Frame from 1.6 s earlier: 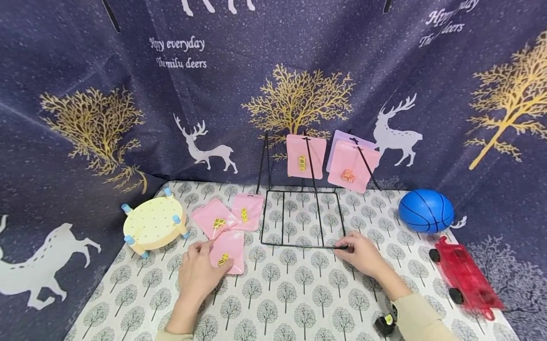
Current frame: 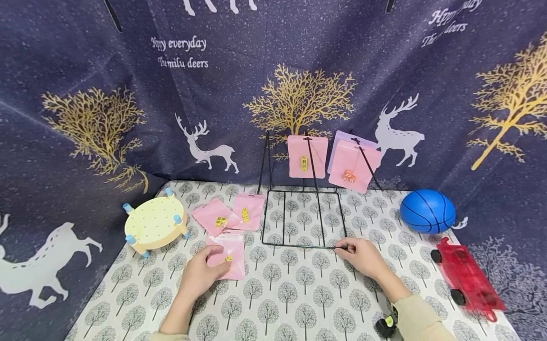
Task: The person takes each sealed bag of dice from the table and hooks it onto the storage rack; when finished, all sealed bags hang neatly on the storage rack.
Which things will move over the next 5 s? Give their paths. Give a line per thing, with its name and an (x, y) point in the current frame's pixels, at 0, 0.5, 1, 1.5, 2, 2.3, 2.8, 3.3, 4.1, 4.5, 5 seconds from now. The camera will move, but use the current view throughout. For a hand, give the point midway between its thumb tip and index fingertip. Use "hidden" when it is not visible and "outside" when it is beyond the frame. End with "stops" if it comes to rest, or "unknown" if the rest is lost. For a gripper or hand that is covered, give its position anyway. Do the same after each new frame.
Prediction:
pink sealed bag of yellow dice: (227, 257) (226, 261) (229, 258) (247, 252) (274, 246) (284, 243) (297, 234) (308, 222) (312, 215) stops
left hand: (225, 256) (222, 258) (220, 254) (241, 254) (267, 251) (275, 248) (287, 241) (297, 232) (303, 225) (302, 226) (301, 221)

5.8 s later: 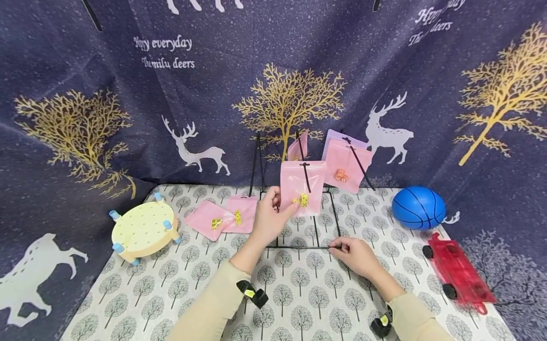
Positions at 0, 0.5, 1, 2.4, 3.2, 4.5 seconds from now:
pink sealed bag of yellow dice: (303, 189) (300, 175) (299, 172) stops
left hand: (293, 200) (292, 187) (291, 184) (249, 201) (227, 211) (221, 217)

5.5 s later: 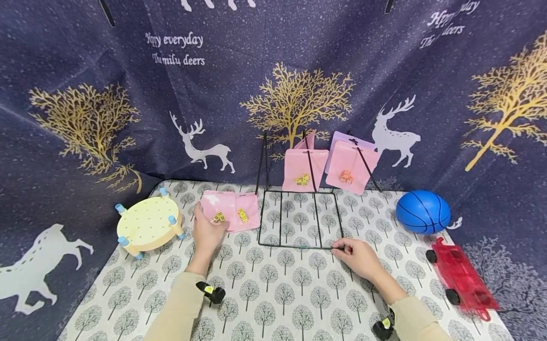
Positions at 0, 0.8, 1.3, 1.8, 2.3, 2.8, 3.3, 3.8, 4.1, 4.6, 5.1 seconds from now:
pink sealed bag of yellow dice: (218, 211) (223, 211) (222, 212) (224, 212) (226, 213) (234, 216) (243, 222) (251, 223) (253, 217) (255, 213) (256, 207)
left hand: (211, 213) (211, 215) (212, 216) (213, 217) (214, 218) (223, 224) (230, 232) (237, 230) (239, 226) (241, 222) (244, 215)

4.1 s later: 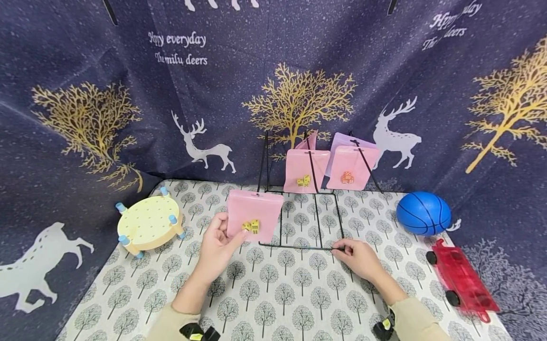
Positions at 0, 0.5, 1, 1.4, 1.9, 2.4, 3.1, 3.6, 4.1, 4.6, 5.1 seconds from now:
pink sealed bag of yellow dice: (255, 217) (256, 213) (257, 207) (259, 195) (260, 183) (262, 170) (263, 163) stops
left hand: (240, 226) (242, 222) (245, 215) (248, 204) (249, 192) (252, 179) (253, 174) (246, 181) (233, 190) (225, 201) (227, 209)

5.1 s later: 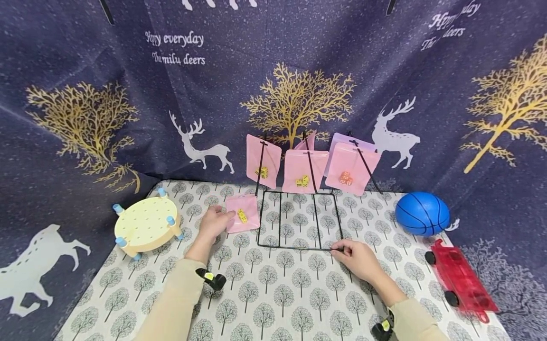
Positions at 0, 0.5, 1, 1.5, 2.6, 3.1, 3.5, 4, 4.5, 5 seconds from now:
left hand: (225, 210) (235, 213) (233, 211) (234, 210) (238, 215) (238, 218) (235, 218) (232, 222) (235, 226) (236, 226)

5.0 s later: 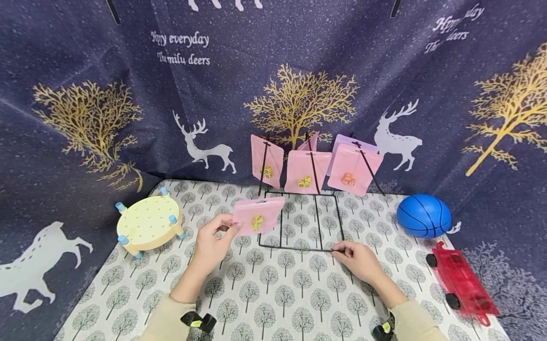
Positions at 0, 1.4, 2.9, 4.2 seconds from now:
pink sealed bag of yellow dice: (257, 217) (262, 199) (265, 170) (265, 167)
left hand: (239, 225) (244, 208) (253, 180) (243, 196)

